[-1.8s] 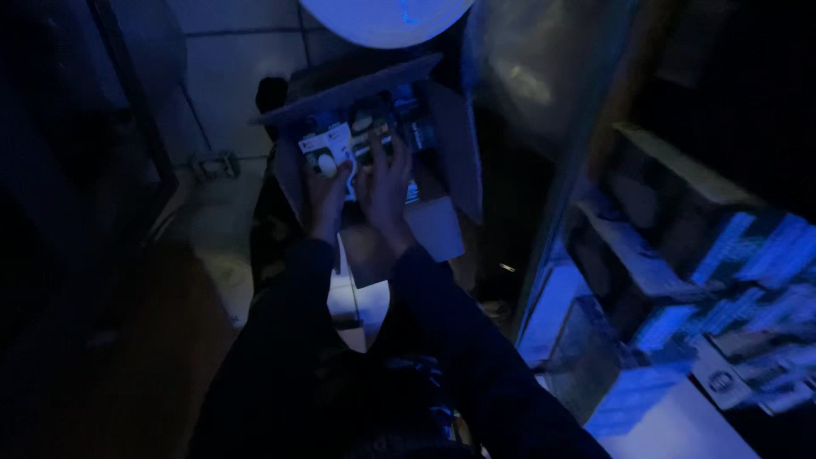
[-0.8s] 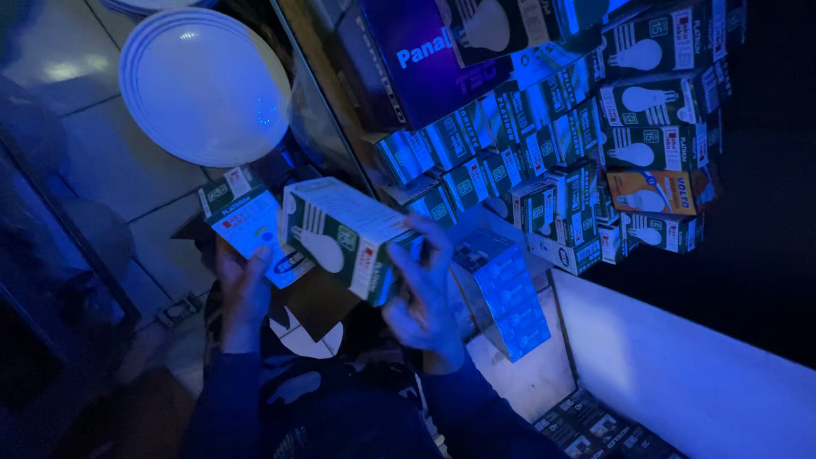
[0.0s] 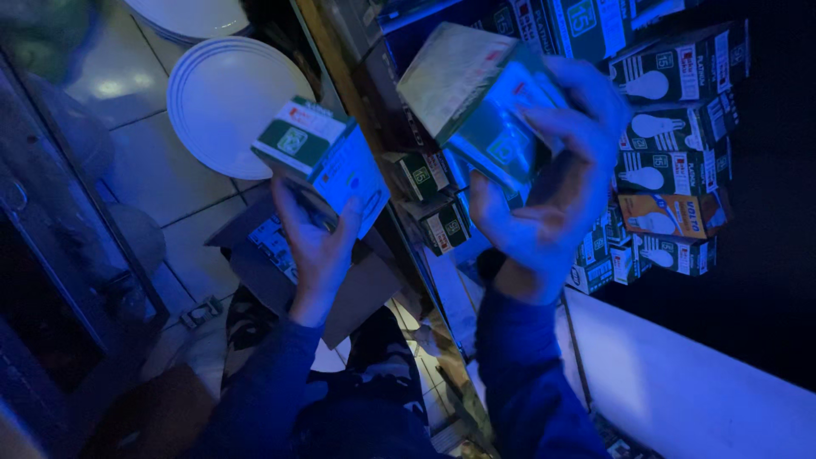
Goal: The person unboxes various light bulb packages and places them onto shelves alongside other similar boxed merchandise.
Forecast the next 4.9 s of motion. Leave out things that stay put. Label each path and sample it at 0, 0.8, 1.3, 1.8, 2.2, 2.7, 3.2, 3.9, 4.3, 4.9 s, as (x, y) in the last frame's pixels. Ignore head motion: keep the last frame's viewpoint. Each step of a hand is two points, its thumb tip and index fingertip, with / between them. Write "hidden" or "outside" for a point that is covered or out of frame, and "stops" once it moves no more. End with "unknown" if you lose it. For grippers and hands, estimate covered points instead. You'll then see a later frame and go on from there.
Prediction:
green and white LED bulb box: (482, 112) (442, 43) (478, 45) stops
green and white LED bulb box: (320, 163) (349, 208) (373, 213) (507, 216) (679, 126) (685, 91) (681, 80) (684, 87) (676, 92) (668, 84)
left hand: (354, 204)/(288, 162) (374, 252)/(324, 199) (392, 261)/(359, 204) (453, 290)/(420, 190) (446, 285)/(424, 204) (619, 202)/(634, 126) (657, 161)/(670, 84) (636, 167)/(648, 100) (625, 166)/(637, 92) (638, 164)/(653, 105)
right hand: (464, 169)/(527, 115) (471, 78)/(454, 2) (466, 153)/(475, 99) (533, 253)/(569, 183) (674, 139)/(769, 125) (667, 107)/(768, 73) (669, 100)/(749, 59) (673, 100)/(765, 64) (657, 112)/(733, 63) (672, 98)/(718, 75)

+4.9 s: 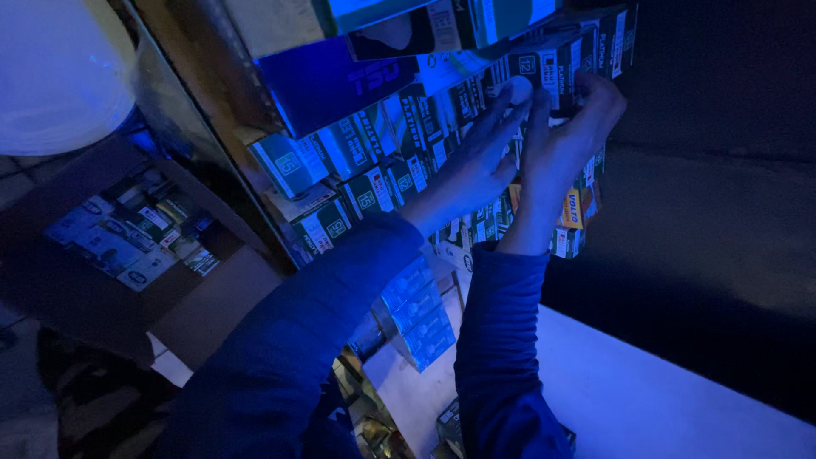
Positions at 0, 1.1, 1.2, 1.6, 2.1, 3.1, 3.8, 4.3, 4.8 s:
open cardboard carton of bulbs: (134, 249) (134, 249) (134, 249) (134, 249) (134, 249) (106, 297) (63, 282) (22, 218) outside
left hand: (513, 157)/(527, 98) (199, 337)/(163, 291) (196, 334)/(158, 295) (194, 324)/(174, 306) (151, 332)/(122, 330) (48, 402)/(48, 399) outside outside outside
right hand: (543, 92)/(583, 74) (181, 312)/(167, 283) (182, 317)/(167, 287) (186, 319)/(172, 298) (188, 304)/(194, 278) (199, 265)/(206, 264) (229, 270)/(261, 281) (216, 190)/(240, 197) outside/(45, 1)

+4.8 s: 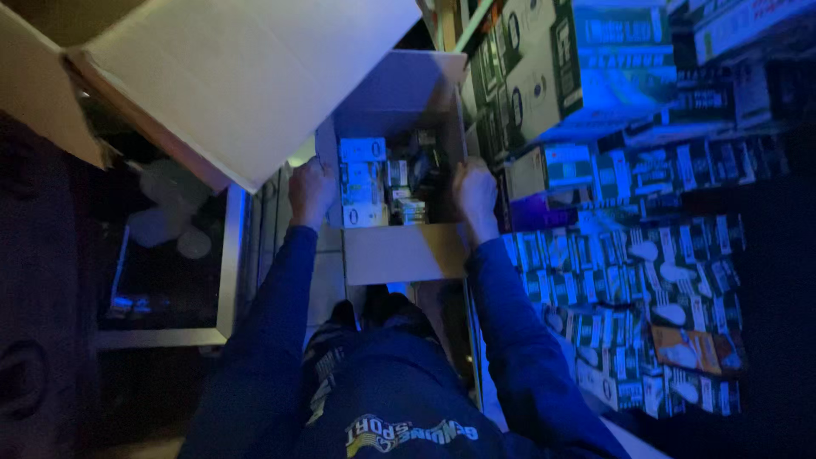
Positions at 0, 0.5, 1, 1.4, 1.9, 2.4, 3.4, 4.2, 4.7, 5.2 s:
open cardboard carton of bulbs: (393, 185) (380, 162) stops
large empty cardboard carton: (179, 64) (179, 64) outside outside outside outside (136, 17) stops
small white and green bulb box: (409, 208) (409, 208) (409, 208) (409, 208) (409, 208) (409, 208) (409, 208) (401, 184) (392, 174) (387, 155)
left hand: (327, 164)/(323, 167) (244, 210)/(192, 207) (233, 152)/(129, 139) (238, 113)/(141, 72) (230, 87)/(136, 34) (218, 100)/(158, 43) (360, 201)/(354, 168) (343, 191)/(305, 155) (329, 197)/(304, 158) (319, 191)/(300, 159)
right hand: (462, 163)/(466, 165) (393, 133)/(404, 93) (256, 33)/outside outside outside (191, 115)/(190, 73) (385, 240)/(391, 218) (386, 212)/(399, 186) (384, 209)/(397, 178) (349, 200)/(347, 175)

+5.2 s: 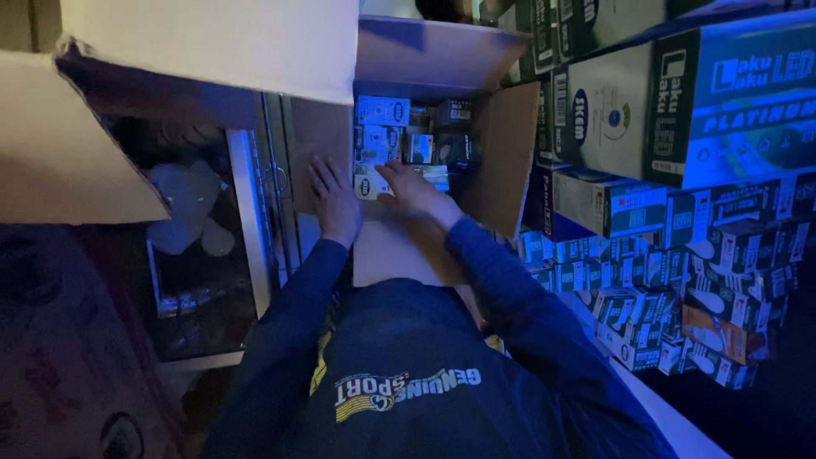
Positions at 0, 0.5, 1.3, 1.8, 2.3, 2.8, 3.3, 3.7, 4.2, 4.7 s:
green and white LED bulb box: (418, 148) (409, 143) (412, 152) (410, 147) (390, 151) (369, 172) (373, 177) (371, 178) (372, 179) (377, 184)
green and white LED bulb box: hidden hidden hidden hidden hidden (410, 166) (409, 155) (408, 149) stops
left hand: (350, 191)/(327, 159) (340, 193)/(319, 162) (338, 188)/(320, 159) (337, 186)/(317, 156) (357, 193)/(336, 149) (380, 193)/(354, 150) (372, 197)/(357, 160) (366, 201)/(359, 167) (368, 202)/(359, 169) (379, 203)/(360, 165)
right hand: (383, 198)/(379, 167) (396, 163)/(411, 134) (402, 163)/(410, 133) (405, 157)/(422, 124) (394, 182)/(403, 131) (434, 153)/(443, 128) (396, 166)/(407, 145) (395, 152)/(402, 140) (391, 160)/(413, 135) (399, 160)/(419, 139)

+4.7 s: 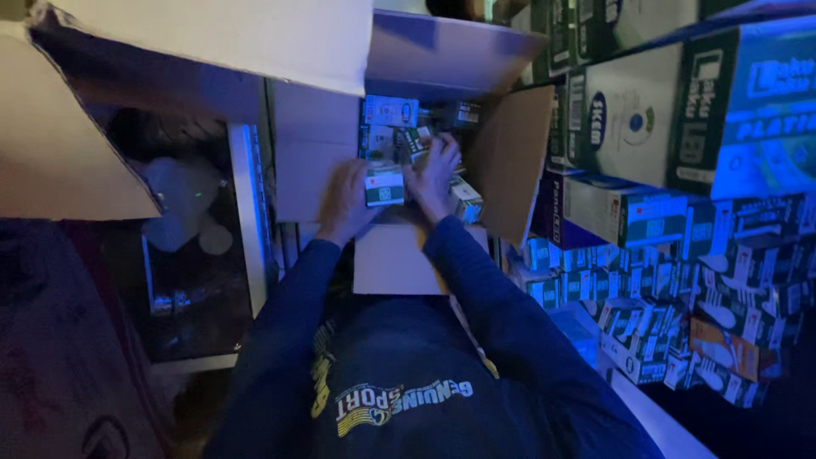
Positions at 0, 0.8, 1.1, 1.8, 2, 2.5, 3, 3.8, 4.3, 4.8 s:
green and white LED bulb box: (384, 185) (429, 199) (436, 214) (457, 197) (461, 201) (535, 315) (637, 367) (673, 367) (689, 335) (699, 321)
green and white LED bulb box: (421, 148) (500, 245) (513, 270) (642, 317) (657, 339) (637, 398) (718, 407) (753, 317) (746, 311) (754, 314)
left hand: (384, 203)/(367, 164) (451, 218)/(425, 182) (459, 235)/(434, 197) (484, 225)/(436, 183) (484, 231)/(439, 183) (532, 336)/(540, 289) (616, 383)/(638, 325) (643, 366)/(683, 331) (664, 338)/(711, 311) (669, 338)/(711, 297)
right hand: (406, 161)/(428, 140) (496, 263)/(543, 233) (479, 323)/(533, 272) (617, 369)/(732, 343) (622, 375)/(729, 337) (601, 427)/(664, 385) (676, 413)/(749, 408) (728, 308)/(793, 315) (731, 324)/(772, 313) (719, 316)/(769, 312)

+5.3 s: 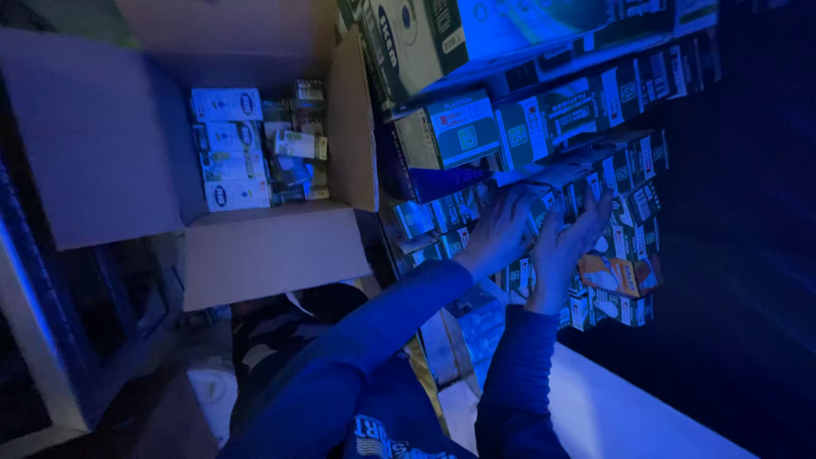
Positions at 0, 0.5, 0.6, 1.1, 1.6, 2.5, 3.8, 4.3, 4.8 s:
green and white LED bulb box: (535, 204) (536, 204) (537, 201) (529, 202) (511, 204) (511, 204) hidden hidden hidden
green and white LED bulb box: (574, 185) (575, 181) (575, 178) (567, 182) (548, 182) (548, 182) hidden hidden hidden
left hand: (532, 238)/(532, 193) (530, 236)/(519, 198) (527, 236)/(520, 196) (515, 234)/(510, 185) (471, 259)/(465, 217) (256, 228)/(241, 212) (217, 191)/(212, 181) (224, 198)/(216, 189) (222, 202)/(217, 195)
right hand: (553, 205)/(591, 188) (558, 198)/(592, 180) (559, 198)/(593, 180) (538, 205)/(584, 185) (493, 243)/(520, 219) (284, 245)/(285, 218) (240, 190)/(246, 174) (244, 219)/(251, 208) (239, 210)/(241, 176)

